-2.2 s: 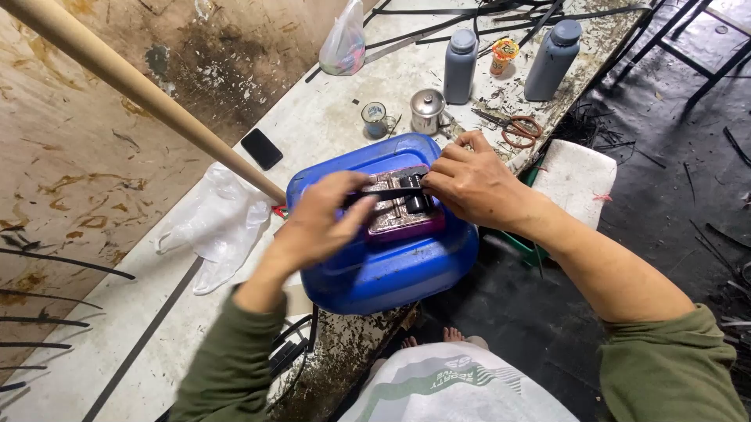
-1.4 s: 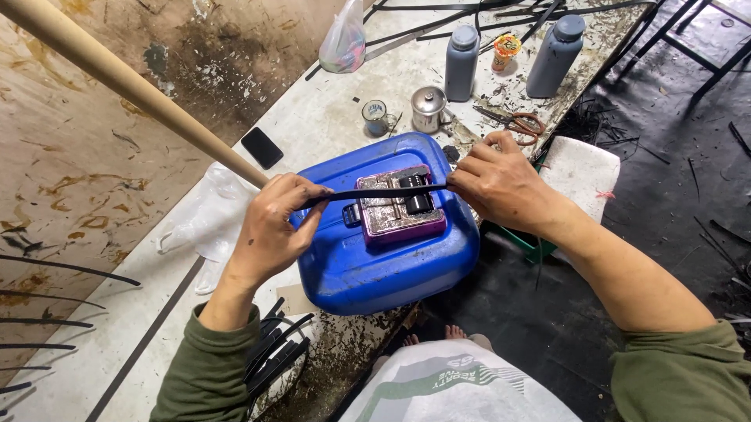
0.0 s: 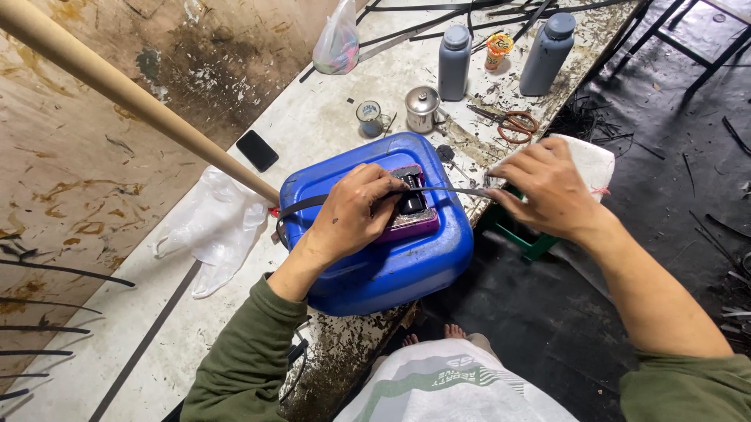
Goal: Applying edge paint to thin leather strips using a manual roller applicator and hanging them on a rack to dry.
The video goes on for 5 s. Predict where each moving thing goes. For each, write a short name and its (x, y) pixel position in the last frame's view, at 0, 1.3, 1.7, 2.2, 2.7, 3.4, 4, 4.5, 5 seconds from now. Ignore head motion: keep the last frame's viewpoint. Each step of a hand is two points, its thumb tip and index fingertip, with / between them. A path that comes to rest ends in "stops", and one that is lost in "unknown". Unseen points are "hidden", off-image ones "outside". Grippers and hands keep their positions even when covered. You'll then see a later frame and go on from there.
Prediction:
thin black leather strip: (405, 190) (350, 197) (349, 196) (352, 196) (351, 196) (375, 199) (351, 191) (357, 193) (364, 191)
left hand: (396, 197)/(401, 190) (301, 204)/(303, 197) (306, 202)/(310, 196) (305, 204)/(309, 198) (307, 204)/(309, 199) (316, 207)/(322, 201) (274, 197)/(278, 189) (277, 200)/(281, 193) (291, 197)/(297, 191)
right hand: (489, 188)/(493, 176) (431, 183)/(447, 185) (443, 184)/(449, 179) (479, 183)/(484, 182) (465, 178)/(465, 173) (531, 186)/(538, 181) (476, 191)/(482, 189) (475, 184)/(478, 181) (482, 190)/(488, 188)

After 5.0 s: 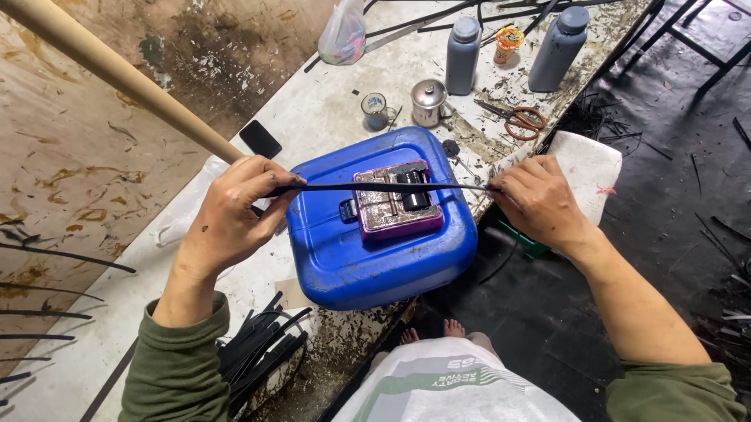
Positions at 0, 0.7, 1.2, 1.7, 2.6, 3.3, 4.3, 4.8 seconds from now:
thin black leather strip: (370, 186) (362, 189) (368, 191) (388, 189) (433, 183) (418, 183) (425, 185) (445, 185)
left hand: (296, 191)/(303, 185) (294, 192)/(302, 182) (289, 194)/(297, 182) (318, 192)/(325, 186) (379, 190)/(388, 181) (396, 189)/(411, 181) (370, 192)/(379, 183) (401, 190)/(410, 183)
right hand: (489, 188)/(496, 186) (422, 195)/(428, 190) (422, 186)/(430, 188) (447, 184)/(456, 186) (501, 182)/(504, 181) (432, 183)/(432, 176) (461, 179)/(466, 181) (487, 186)/(492, 186)

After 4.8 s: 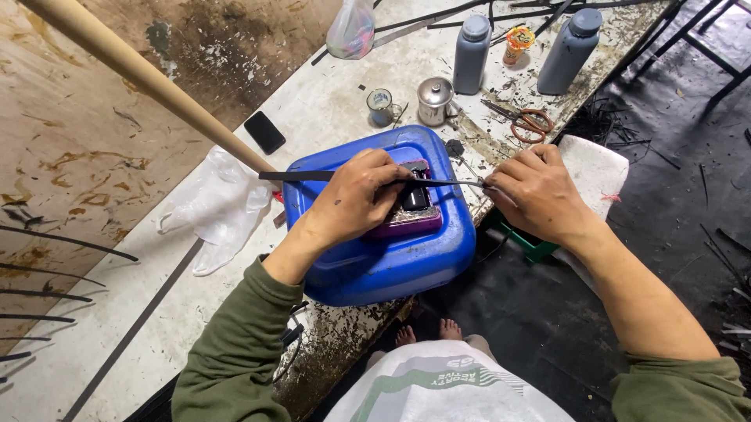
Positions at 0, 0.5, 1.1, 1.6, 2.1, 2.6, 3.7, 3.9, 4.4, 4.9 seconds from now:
thin black leather strip: (446, 183) (415, 180) (417, 183) (453, 183) (416, 180) (403, 186) (423, 183) (416, 183) (445, 179) (483, 174)
left hand: (401, 187)/(411, 179) (393, 186)/(405, 179) (355, 186)/(362, 178) (397, 187)/(407, 180) (399, 190)/(408, 183) (336, 185)/(345, 180) (400, 188)/(411, 185) (376, 189)/(388, 187) (387, 186)/(387, 186) (420, 181)/(420, 180)
right hand: (489, 186)/(494, 186) (426, 176)/(433, 178) (451, 180)/(458, 180) (490, 182)/(498, 184) (423, 175)/(432, 178) (434, 177)/(444, 181) (432, 178)/(440, 180) (434, 178)/(442, 181) (462, 171)/(469, 175) (506, 162)/(513, 170)

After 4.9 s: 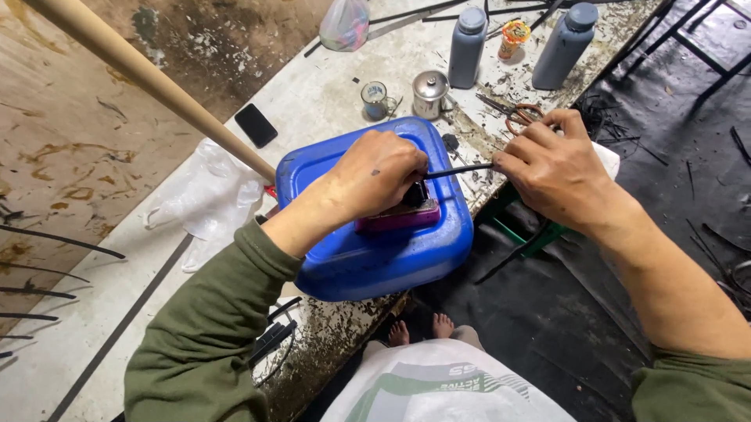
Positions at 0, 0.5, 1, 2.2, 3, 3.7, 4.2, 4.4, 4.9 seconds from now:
thin black leather strip: (479, 168) (491, 148) (474, 133) (501, 198) (424, 364) (382, 411) outside outside outside
left hand: (416, 175)/(416, 174) (419, 166)/(411, 175) (423, 170)/(422, 160) (489, 214)/(484, 221) (400, 362)/(406, 368) (357, 409)/(361, 404) outside outside outside
right hand: (502, 156)/(509, 164) (545, 119)/(530, 142) (518, 111)/(521, 133) (533, 208)/(533, 218) (456, 390)/(460, 388) (407, 419)/outside outside outside outside

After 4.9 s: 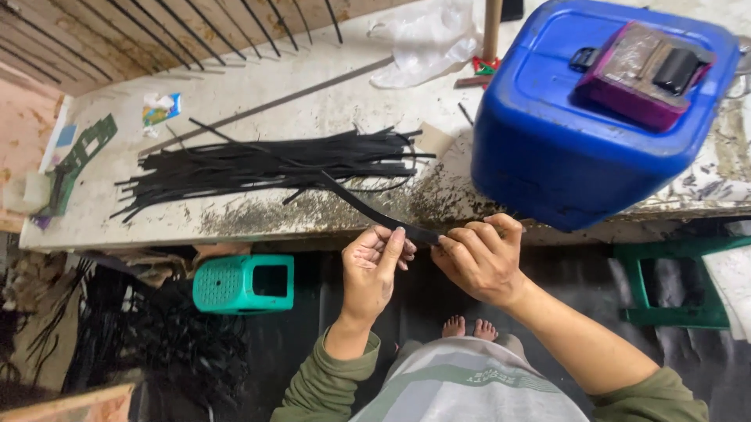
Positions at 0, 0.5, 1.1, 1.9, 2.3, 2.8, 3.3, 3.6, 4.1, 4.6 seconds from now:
thin black leather strip: (413, 232) (397, 251) (380, 266) (372, 286) (383, 289) (370, 306) (331, 321) (300, 336) (278, 348) (277, 360)
left hand: (402, 230)/(410, 243) (382, 252)/(389, 261) (361, 269)/(366, 279) (369, 298)/(369, 304) (364, 299)/(371, 306) (362, 318)/(366, 326) (297, 350)/(303, 355) (266, 365)/(272, 367) (272, 359)/(276, 360) (270, 376)/(275, 382)
right hand: (435, 241)/(442, 241) (420, 256)/(426, 257) (402, 273)/(406, 272) (392, 284)/(399, 293) (405, 289)/(408, 286) (382, 303)/(389, 310) (355, 306)/(364, 306) (317, 330)/(326, 331) (286, 346)/(298, 346) (291, 355)/(303, 354)

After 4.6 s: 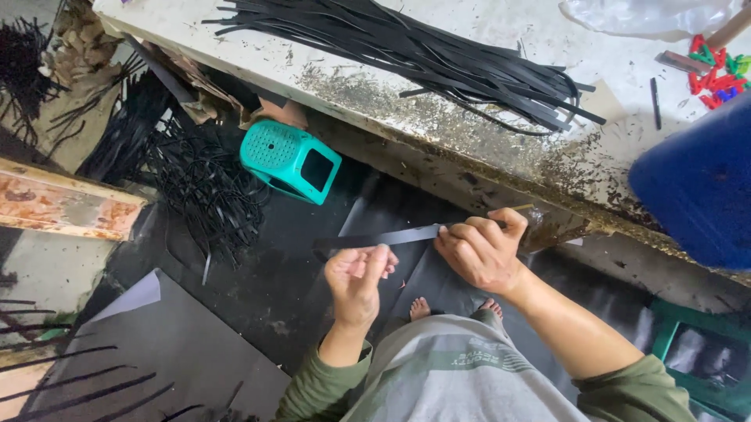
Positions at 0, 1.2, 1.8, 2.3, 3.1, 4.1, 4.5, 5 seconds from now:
thin black leather strip: (408, 234) (396, 236) (398, 232) (399, 227) (390, 207) (379, 236) (381, 228) (448, 189)
left hand: (386, 246)/(387, 254) (395, 243)/(398, 246) (396, 241)/(400, 242) (387, 236)/(390, 234) (377, 216)/(379, 216) (293, 263)/(295, 271) (351, 249)/(351, 251) (338, 239)/(344, 259)
right hand: (439, 235)/(446, 241) (425, 242)/(409, 237) (422, 255)/(409, 232) (483, 177)/(491, 155) (441, 229)/(443, 244) (425, 223)/(424, 228) (393, 225)/(394, 230) (474, 178)/(474, 190)

